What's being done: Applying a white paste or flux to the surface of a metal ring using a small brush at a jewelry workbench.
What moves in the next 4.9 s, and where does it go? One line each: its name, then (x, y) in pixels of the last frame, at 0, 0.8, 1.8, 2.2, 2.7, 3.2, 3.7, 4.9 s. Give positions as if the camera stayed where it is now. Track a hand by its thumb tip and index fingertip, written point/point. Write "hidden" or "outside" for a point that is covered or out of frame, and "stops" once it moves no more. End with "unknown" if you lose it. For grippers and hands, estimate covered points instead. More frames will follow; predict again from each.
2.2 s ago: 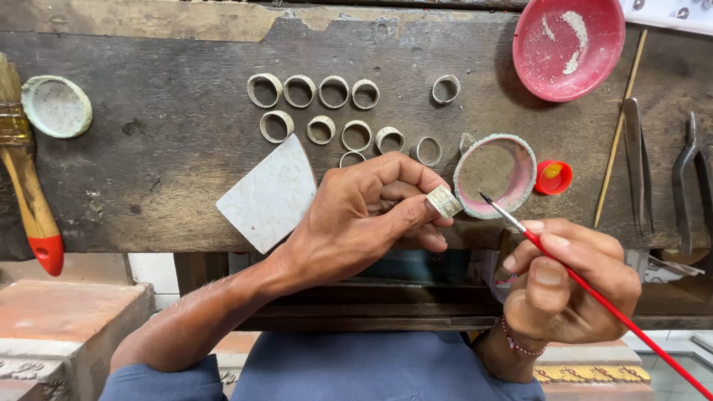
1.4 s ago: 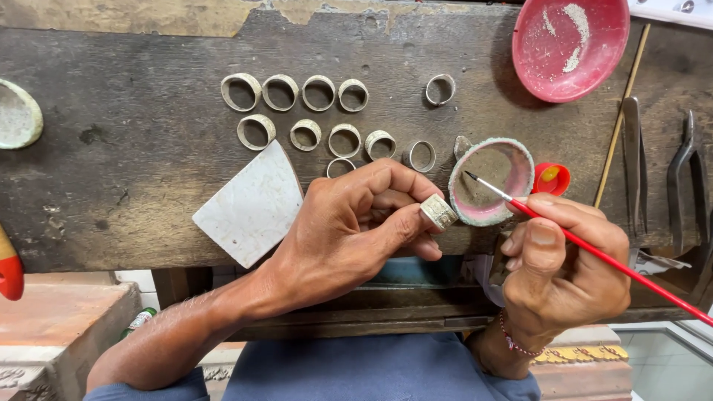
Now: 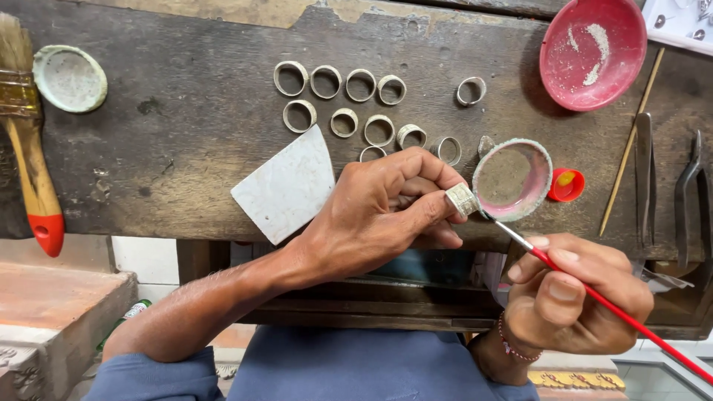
wide patterned silver ring: (462, 199) (462, 200) (473, 223) (474, 230) (466, 215) (463, 206) stops
thin red-handled paintbrush: (602, 301) (599, 302) (626, 277) (610, 270) (603, 267) (603, 268) (605, 317) (601, 315)
left hand: (453, 197)/(461, 198) (456, 197)/(460, 197) (469, 220)/(468, 218) (474, 228)/(469, 233) (463, 218)/(464, 221) (462, 208)/(460, 214) stops
right hand: (571, 273)/(567, 261) (561, 273)/(558, 261) (575, 234)/(573, 224) (554, 222)/(553, 211) (550, 220)/(551, 210) (557, 231)/(558, 221) (567, 283)/(572, 277) (558, 275)/(559, 275)

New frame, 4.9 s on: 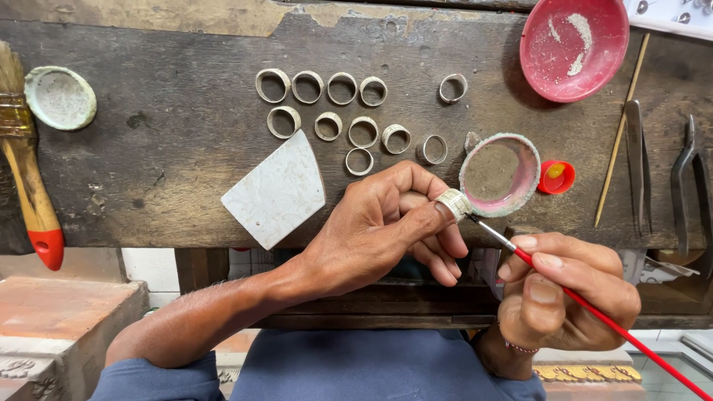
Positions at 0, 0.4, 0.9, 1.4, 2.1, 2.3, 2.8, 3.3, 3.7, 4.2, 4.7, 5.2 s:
wide patterned silver ring: (453, 204) (454, 205) (456, 205) (456, 205) (448, 210) (446, 212) (446, 216) stops
thin red-handled paintbrush: (590, 307) (591, 308) (591, 307) (589, 305) (578, 311) (575, 313) (572, 315) (567, 318) (565, 318) (565, 319) (577, 312) (523, 255)
left hand: (452, 207)/(449, 211) (453, 208)/(450, 212) (451, 208)/(449, 213) (452, 208)/(449, 212) (452, 204)/(448, 211) (453, 206)/(446, 211) (457, 211)/(445, 214) (455, 214)/(443, 213) (453, 213)/(444, 213) (455, 212)/(443, 214) (455, 213)/(445, 216) (464, 216)/(449, 218)
right hand: (547, 269)/(548, 269) (547, 269)/(549, 267) (550, 270)/(551, 268) (553, 270)/(555, 268) (551, 285)/(556, 283) (545, 283)/(549, 281) (543, 285)/(548, 285) (538, 281)/(542, 285) (534, 283)/(539, 285) (532, 286)/(537, 289) (566, 294)/(573, 285) (458, 244)/(500, 243)

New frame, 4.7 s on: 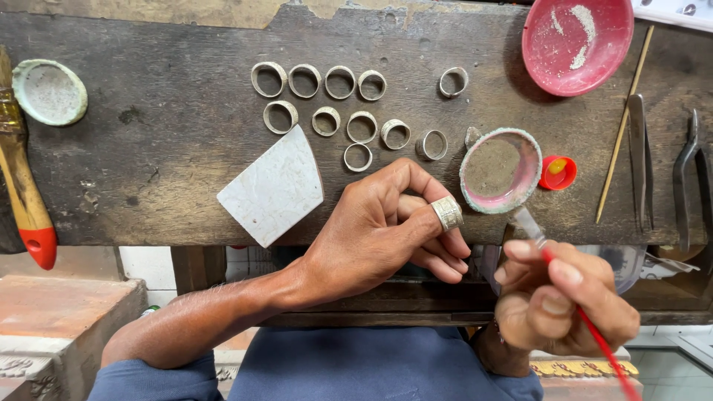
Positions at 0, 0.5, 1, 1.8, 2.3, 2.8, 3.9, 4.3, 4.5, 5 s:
wide patterned silver ring: (447, 213) (449, 217) (460, 211) (467, 213) (467, 212) (464, 209) (455, 199) stops
thin red-handled paintbrush: (579, 310) (524, 253) (526, 250) (532, 249) (531, 246) (532, 241) (587, 304) stops
left hand: (455, 209)/(444, 213) (464, 213)/(449, 215) (463, 214)/(457, 211) (460, 220)/(468, 208) (456, 217)/(461, 206) (452, 214)/(454, 201) (447, 203)/(449, 193) stops
right hand: (568, 291)/(575, 282) (458, 241)/(501, 240) (474, 239)/(504, 232) (480, 234)/(514, 234) (481, 235)/(514, 228) (481, 228)/(514, 220) (553, 281)/(551, 263) (548, 276)/(548, 259) (557, 281)/(554, 264) (555, 277)/(550, 263)

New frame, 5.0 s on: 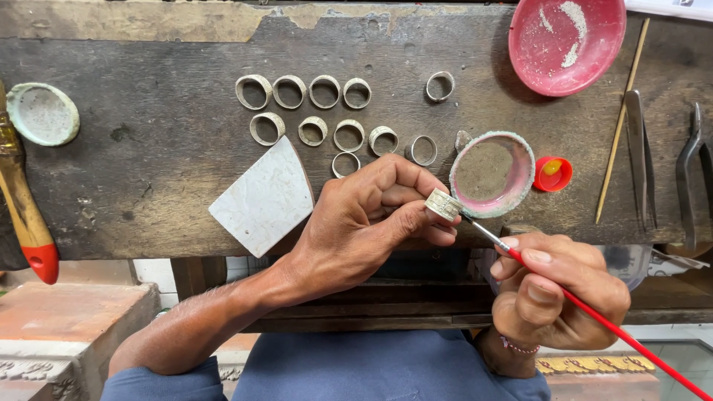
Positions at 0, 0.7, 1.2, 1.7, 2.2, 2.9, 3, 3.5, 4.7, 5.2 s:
wide patterned silver ring: (443, 205) (443, 200) stops
thin red-handled paintbrush: (580, 305) (599, 280) (589, 264) (583, 260) (592, 269) (576, 301) (575, 300) (575, 298) (580, 257) (576, 256)
left hand: (437, 209)/(439, 200) (435, 208)/(437, 200) (429, 203)/(434, 192) (426, 200)/(434, 190) (428, 201)/(434, 190) (430, 202)/(434, 191) (431, 201)/(434, 190) (433, 202)/(436, 192) (427, 198)/(435, 190) (426, 198)/(436, 189)
right hand: (546, 282)/(543, 266) (572, 260)/(566, 241) (530, 217)/(537, 206) (526, 213)/(530, 205) (550, 239)/(554, 229) (537, 268)/(542, 263) (534, 266)/(538, 260) (536, 266)/(542, 262) (533, 206)/(539, 203) (533, 205)/(536, 201)

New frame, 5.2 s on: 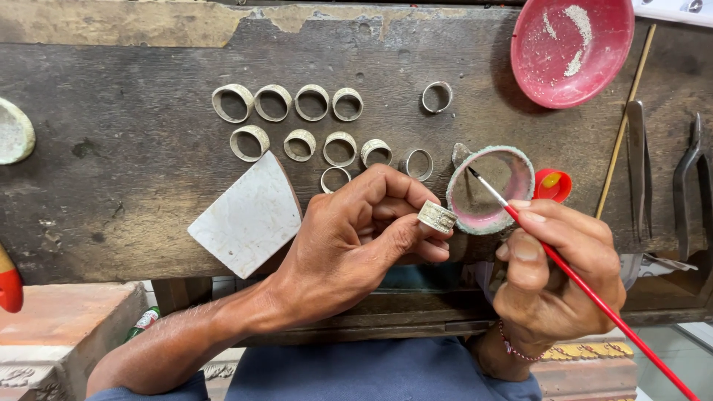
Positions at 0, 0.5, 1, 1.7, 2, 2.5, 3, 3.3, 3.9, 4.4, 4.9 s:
thin red-handled paintbrush: (577, 282) (593, 327) (578, 333) stops
right hand: (532, 226)/(536, 222) (556, 291)/(564, 282) (538, 295)/(543, 288) (532, 293)/(538, 287) (534, 295)/(542, 289) (535, 295)/(541, 289) (537, 297)/(543, 290) (537, 297)/(541, 293) (547, 298)/(550, 292) (542, 294)/(544, 292) (542, 299)/(544, 295)

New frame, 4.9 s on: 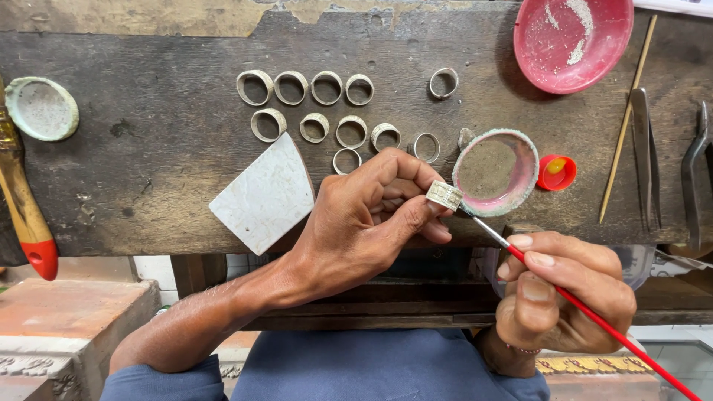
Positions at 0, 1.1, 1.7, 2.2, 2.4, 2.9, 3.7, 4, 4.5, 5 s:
thin red-handled paintbrush: (578, 303) (567, 305) (567, 305) (579, 301) (579, 301) (612, 252) (593, 245) (592, 243) (604, 256) (583, 283)
right hand: (543, 271)/(546, 270) (531, 273)/(537, 271) (532, 278)/(538, 271) (546, 269)/(549, 266) (544, 269)/(547, 266) (567, 218)/(570, 207) (540, 203)/(543, 193) (544, 203)/(542, 194) (570, 237)/(567, 224) (550, 260)/(556, 244)

